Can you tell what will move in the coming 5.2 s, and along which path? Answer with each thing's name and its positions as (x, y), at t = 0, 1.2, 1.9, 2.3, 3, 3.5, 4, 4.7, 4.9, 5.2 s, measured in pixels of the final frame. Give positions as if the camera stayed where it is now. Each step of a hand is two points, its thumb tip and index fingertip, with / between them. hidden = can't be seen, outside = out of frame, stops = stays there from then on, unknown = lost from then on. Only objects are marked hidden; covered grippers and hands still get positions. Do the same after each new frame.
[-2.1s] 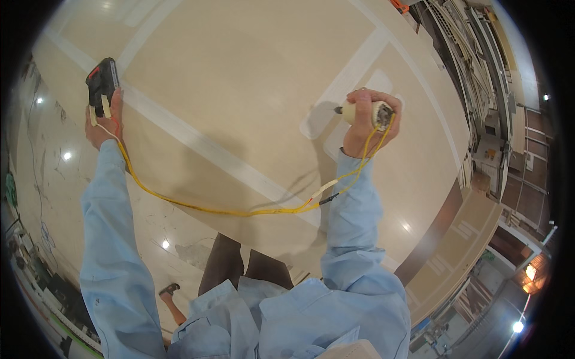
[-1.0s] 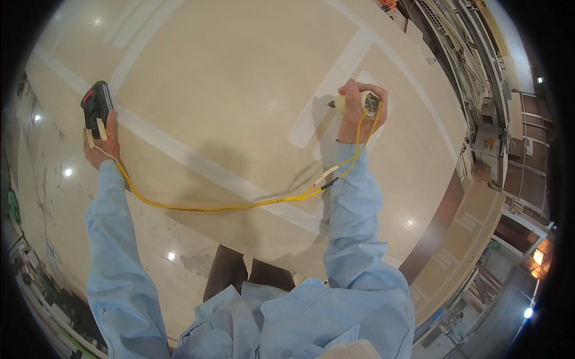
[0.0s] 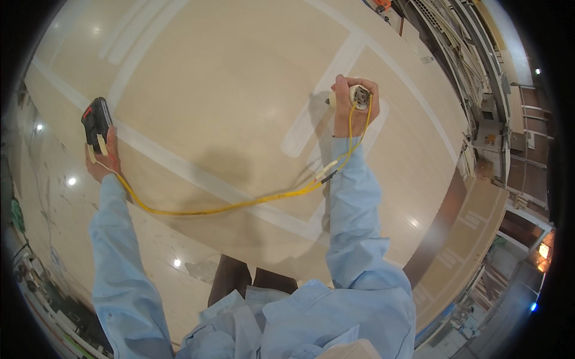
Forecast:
black and red battery pack: (97, 123) (96, 125) (103, 110) (192, 38) (194, 40) stops
small cream rotary tool with yellow wires: (350, 98) (351, 75) (353, 73) (370, 76) (364, 67) (365, 68) (367, 57) (379, 52) (369, 50) (376, 53)
left hand: (95, 135)/(97, 129) (104, 138)/(96, 133) (120, 121)/(101, 122) (194, 57)/(170, 43) (202, 63)/(180, 42) (202, 55)/(178, 41) (205, 60)/(178, 45) (207, 63)/(179, 44) (205, 64)/(179, 44) (207, 58)/(180, 40)
right hand: (343, 76)/(353, 82) (343, 54)/(354, 60) (344, 53)/(354, 59) (358, 55)/(368, 61) (352, 50)/(362, 55) (357, 50)/(366, 54) (357, 36)/(366, 43) (370, 32)/(379, 39) (364, 32)/(371, 39) (369, 34)/(376, 40)

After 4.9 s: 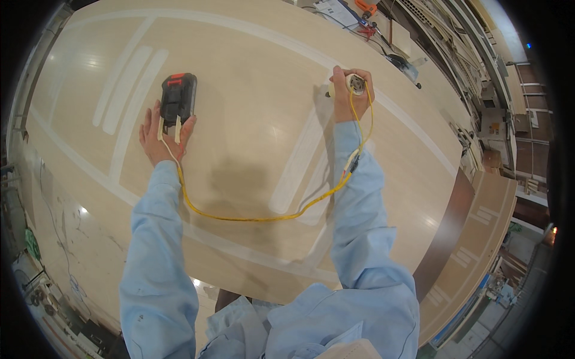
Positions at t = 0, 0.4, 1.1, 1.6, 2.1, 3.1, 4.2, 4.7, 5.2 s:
black and red battery pack: (178, 99) (178, 99) (178, 98) (180, 101) (180, 101) (179, 99) (172, 99) (132, 91) (123, 88)
small cream rotary tool with yellow wires: (347, 86) (354, 88) (361, 79) (354, 73) (368, 73) (370, 63) (376, 313) (360, 261) (350, 6)
left hand: (191, 121)/(162, 104) (191, 117)/(162, 101) (192, 121)/(161, 102) (192, 123)/(161, 104) (193, 123)/(161, 105) (193, 121)/(162, 102) (173, 126)/(152, 97) (138, 110)/(117, 95) (128, 110)/(110, 95)
right hand: (339, 67)/(348, 72) (345, 68)/(354, 73) (352, 59)/(362, 66) (344, 53)/(354, 59) (357, 53)/(367, 60) (360, 45)/(370, 51) (374, 295)/(392, 301) (353, 230)/(373, 240) outside

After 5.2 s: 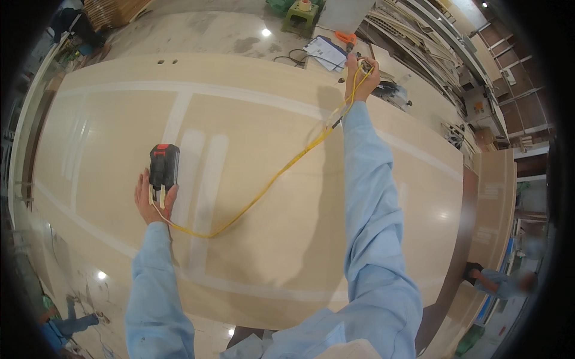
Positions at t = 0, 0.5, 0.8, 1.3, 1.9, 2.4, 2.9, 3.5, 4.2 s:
small cream rotary tool with yellow wires: (361, 69) (343, 64) (343, 71) (349, 79) (339, 94) (345, 106) (332, 118) (332, 134) (326, 157)
right hand: (349, 53)/(359, 59) (333, 51)/(344, 55) (333, 57)/(344, 60) (334, 67)/(344, 69) (326, 80)/(336, 83) (331, 91)/(342, 94) (322, 102)/(333, 104) (317, 119)/(329, 120) (313, 141)/(324, 142)

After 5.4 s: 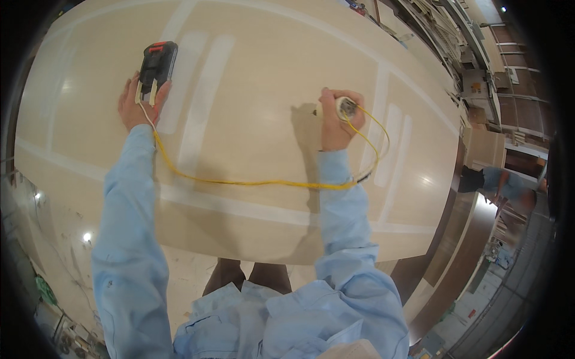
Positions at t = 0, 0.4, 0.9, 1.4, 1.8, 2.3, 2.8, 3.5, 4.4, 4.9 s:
black and red battery pack: (158, 66) (159, 64) (156, 85) (136, 141) (136, 140) (137, 136) (136, 138) (137, 158) (133, 163) (139, 171)
small cream rotary tool with yellow wires: (338, 109) (343, 123) (338, 143) (335, 164) (338, 194) (319, 208) (328, 231) (308, 258) (302, 279) (309, 286)
left hand: (167, 86)/(137, 74) (169, 83)/(137, 72) (161, 111)/(138, 88) (144, 165)/(121, 146) (145, 163)/(121, 146) (145, 160)/(125, 143) (144, 161)/(121, 143) (144, 178)/(121, 166) (135, 176)/(115, 165) (151, 189)/(124, 174)
right hand: (325, 91)/(337, 94) (329, 103)/(342, 107) (325, 120)/(339, 124) (323, 145)/(335, 148) (326, 175)/(341, 177) (306, 191)/(321, 192) (317, 215)/(331, 217) (300, 244)/(312, 248) (290, 268)/(303, 272) (298, 274)/(309, 276)

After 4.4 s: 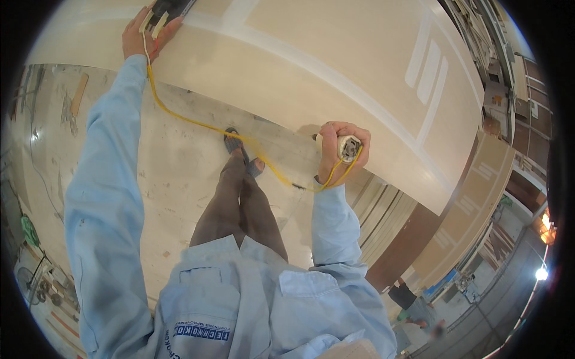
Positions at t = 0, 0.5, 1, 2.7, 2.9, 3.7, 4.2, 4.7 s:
black and red battery pack: (170, 10) (177, 9) (155, 9) (148, 26) (152, 24) (161, 18) (166, 12) (168, 10)
small cream rotary tool with yellow wires: (341, 146) (356, 145) (383, 87) (346, 47) (335, 46) (318, 33) (310, 26) (308, 12)
left hand: (165, 24)/(150, 8) (180, 29)/(158, 11) (153, 32)/(134, 20) (169, 20)/(133, 17) (170, 22)/(133, 18) (176, 20)/(138, 17) (178, 19)/(140, 15) (181, 18)/(138, 15)
right hand: (328, 129)/(345, 134) (345, 122)/(359, 128) (380, 68)/(386, 72) (333, 32)/(343, 33) (325, 29)/(337, 30) (304, 18)/(318, 16) (288, 13)/(302, 9) outside

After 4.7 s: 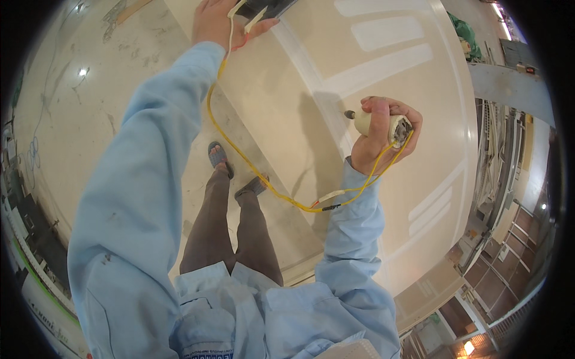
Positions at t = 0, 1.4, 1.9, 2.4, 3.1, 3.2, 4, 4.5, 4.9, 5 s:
black and red battery pack: (265, 8) outside outside (279, 2) outside outside outside stops
small cream rotary tool with yellow wires: (383, 127) (369, 94) (351, 89) (354, 75) (361, 62) (360, 63) (350, 54) (325, 32) (322, 25) (328, 25)
left hand: (270, 26)/outside (276, 28)/outside (281, 28)/outside (283, 31)/outside (252, 1)/outside outside (250, 1)/outside (253, 1)/outside stops
right hand: (376, 100)/(388, 107) (357, 66)/(371, 73) (338, 66)/(352, 70) (340, 49)/(357, 54) (350, 36)/(367, 43) (347, 37)/(364, 43) (326, 30)/(343, 35) (309, 12)/(327, 16) (308, 4)/(323, 8) (313, 2)/(328, 7)

